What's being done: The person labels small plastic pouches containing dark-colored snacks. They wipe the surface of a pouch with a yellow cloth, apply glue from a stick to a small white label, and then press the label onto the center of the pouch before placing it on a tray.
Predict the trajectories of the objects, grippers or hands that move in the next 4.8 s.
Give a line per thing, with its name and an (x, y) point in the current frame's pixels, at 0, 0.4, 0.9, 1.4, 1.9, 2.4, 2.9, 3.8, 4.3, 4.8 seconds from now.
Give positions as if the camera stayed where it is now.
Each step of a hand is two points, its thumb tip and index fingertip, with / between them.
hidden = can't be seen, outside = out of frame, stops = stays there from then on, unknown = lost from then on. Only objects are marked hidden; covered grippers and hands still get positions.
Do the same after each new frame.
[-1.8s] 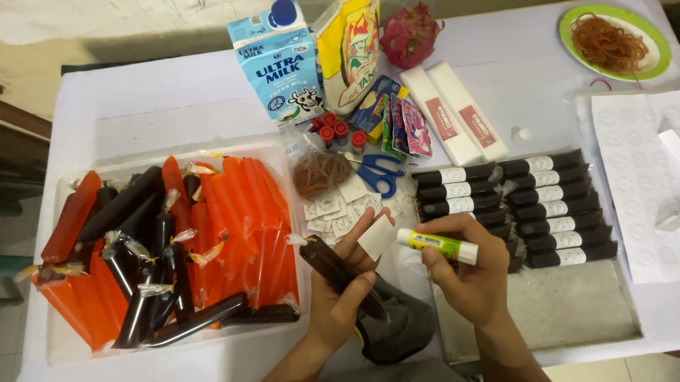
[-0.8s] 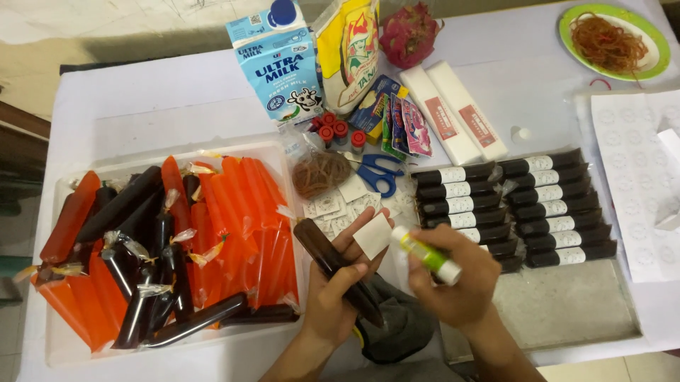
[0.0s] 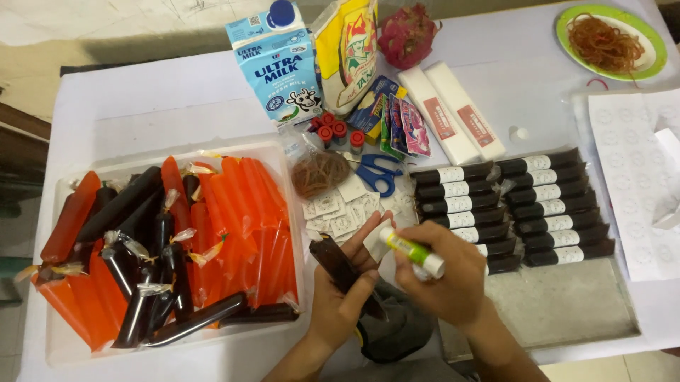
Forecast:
dark snack pouch: (345, 276) (347, 277) (347, 277) (346, 279) (339, 277) (347, 286) (337, 281) (365, 235) (374, 235) (378, 237)
small white label: (378, 240) (380, 238) (385, 235) (382, 244) (380, 233) (381, 235) (401, 229) (389, 252) (378, 246) (379, 247)
glue stick: (412, 251) (400, 264) (393, 266) (418, 244) (431, 215) (416, 222) (448, 210) (419, 210) (410, 211) (410, 210)
left hand: (380, 268)/(380, 213) (382, 269)/(380, 215) (382, 267)/(385, 216) (378, 271)/(380, 220) (368, 276)/(360, 205) (380, 283)/(346, 207) (369, 277)/(353, 216) (334, 246)/(368, 209) (364, 251)/(360, 210) (365, 250)/(366, 212)
right hand: (397, 251)/(403, 235) (388, 266)/(389, 245) (381, 270)/(382, 248) (404, 243)/(409, 224) (419, 233)/(404, 231) (378, 247)/(388, 234) (417, 232)/(420, 230) (409, 243)/(410, 244) (395, 240)/(395, 244) (395, 241)/(394, 245)

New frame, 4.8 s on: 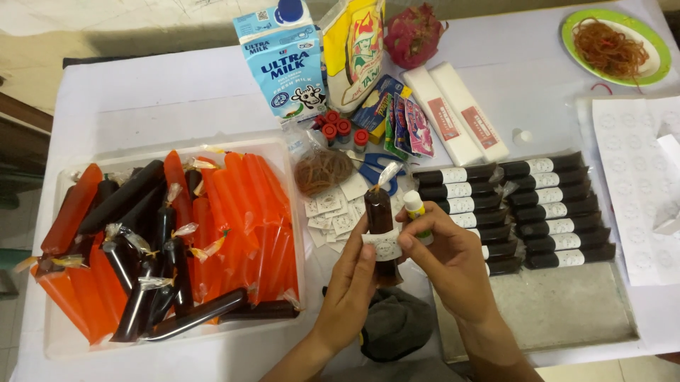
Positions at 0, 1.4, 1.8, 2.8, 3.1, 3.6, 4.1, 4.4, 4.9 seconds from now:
dark snack pouch: (382, 236) (373, 235) (362, 234) (366, 246) (357, 241) (310, 229) (319, 229) (322, 229) (330, 230)
small white label: (384, 245) (379, 241) (370, 242) (373, 251) (362, 245) (311, 229) (318, 228) (320, 227) (330, 229)
glue stick: (415, 209) (414, 221) (405, 225) (411, 215) (418, 209) (434, 223) (430, 256) stops
left hand: (369, 248)/(370, 210) (373, 251)/(365, 228) (361, 248)/(348, 234) (351, 250)/(345, 230) (342, 245)/(333, 215) (292, 235)/(281, 215) (299, 233)/(288, 213) (299, 231)/(292, 209) (310, 231)/(305, 204)
right hand: (399, 240)/(399, 243) (384, 246)/(387, 226) (369, 251)/(380, 228) (366, 268)/(393, 248) (373, 274)/(392, 238) (441, 242)/(422, 222) (455, 249)/(429, 245) (453, 250)/(425, 247) (448, 255)/(442, 255)

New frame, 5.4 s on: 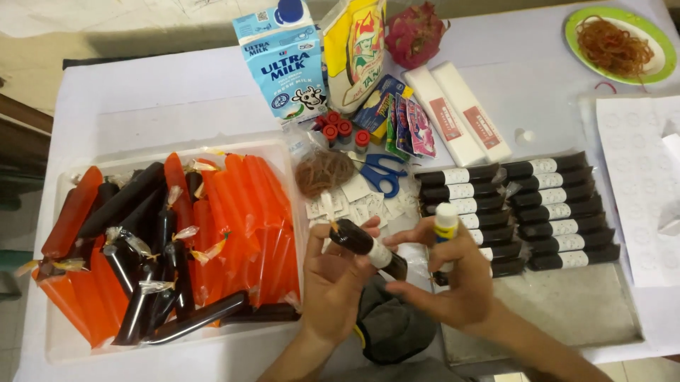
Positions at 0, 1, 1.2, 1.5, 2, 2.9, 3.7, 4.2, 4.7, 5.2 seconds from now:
dark snack pouch: (369, 248) (449, 219) (581, 206) (550, 191) (456, 181) stops
small white label: (379, 255) (463, 237) (585, 219) (558, 196) (461, 182) stops
glue stick: (445, 231) (516, 210) (652, 204) (584, 171) (466, 158) (489, 140) (385, 278) (419, 232) (416, 218) (418, 228)
yellow and grey cloth: (395, 324) (395, 324) (395, 324) (395, 324) (395, 324) (395, 324) (373, 321) (382, 278) (376, 295) (373, 295)
left hand: (364, 259)/(347, 237) (396, 275)/(356, 211) (363, 265)/(332, 219) (350, 254)/(326, 220) (351, 257)/(327, 222) (352, 256)/(331, 221) (315, 238)/(310, 225) (398, 298)/(388, 255) (378, 307)/(380, 280) (226, 243)/(217, 230)
right hand: (392, 288)/(435, 271) (462, 261)/(507, 242) (578, 231)/(634, 228) (553, 212)/(580, 206) (463, 194)/(477, 184) (475, 184)/(488, 178) (379, 336)/(366, 291) (388, 281)/(401, 268) (413, 234)/(432, 216) (403, 236)/(409, 220)

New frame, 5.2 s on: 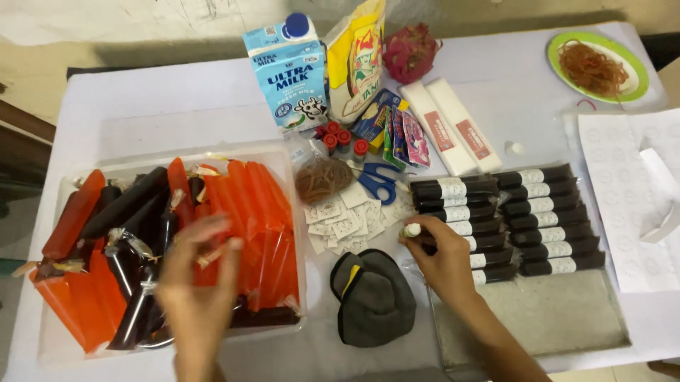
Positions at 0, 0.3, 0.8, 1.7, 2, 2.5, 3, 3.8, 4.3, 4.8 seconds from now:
glue stick: (415, 233) (414, 228) (415, 229) (413, 225) (411, 236) (398, 241) (399, 249) (399, 269) hidden hidden
yellow and grey cloth: (373, 297) (373, 297) (373, 297) (373, 297) (373, 297) (373, 297) (373, 297) (427, 327) (422, 298) (390, 279)
dark snack pouch: (123, 272) hidden hidden hidden hidden (107, 265) (137, 280) (346, 301) (361, 324) (362, 325)
left hand: (234, 241)/(226, 228) (158, 251)/(130, 233) (127, 270)/(92, 264) (136, 264)/(105, 268) (137, 263)/(105, 268) (122, 268)/(94, 270) (123, 279)/(99, 274) (363, 301)/(353, 280) (383, 340)/(370, 306) (383, 336)/(374, 303)
right hand: (401, 240)/(407, 224) (402, 235)/(409, 222) (401, 239)/(408, 226) (403, 237)/(407, 206) (402, 244)/(399, 211) (399, 258)/(404, 246) (390, 263)/(396, 243) (450, 320)/(440, 332) (418, 320)/(439, 300) (408, 302)/(417, 264)

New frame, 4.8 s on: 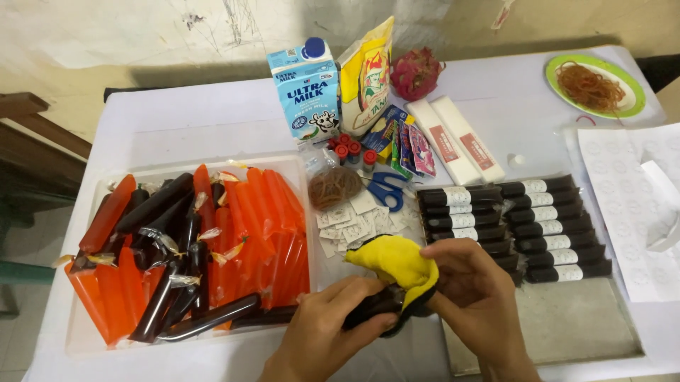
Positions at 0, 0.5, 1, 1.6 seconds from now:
dark snack pouch: (372, 307) (377, 299) (377, 301) (393, 304)
left hand: (391, 319)/(383, 288) (397, 313)/(389, 285) (398, 315)/(393, 292) (383, 301)/(369, 282)
right hand: (415, 288)/(423, 253) (430, 263)/(426, 249) (434, 265)/(434, 253) (403, 312)/(434, 285)

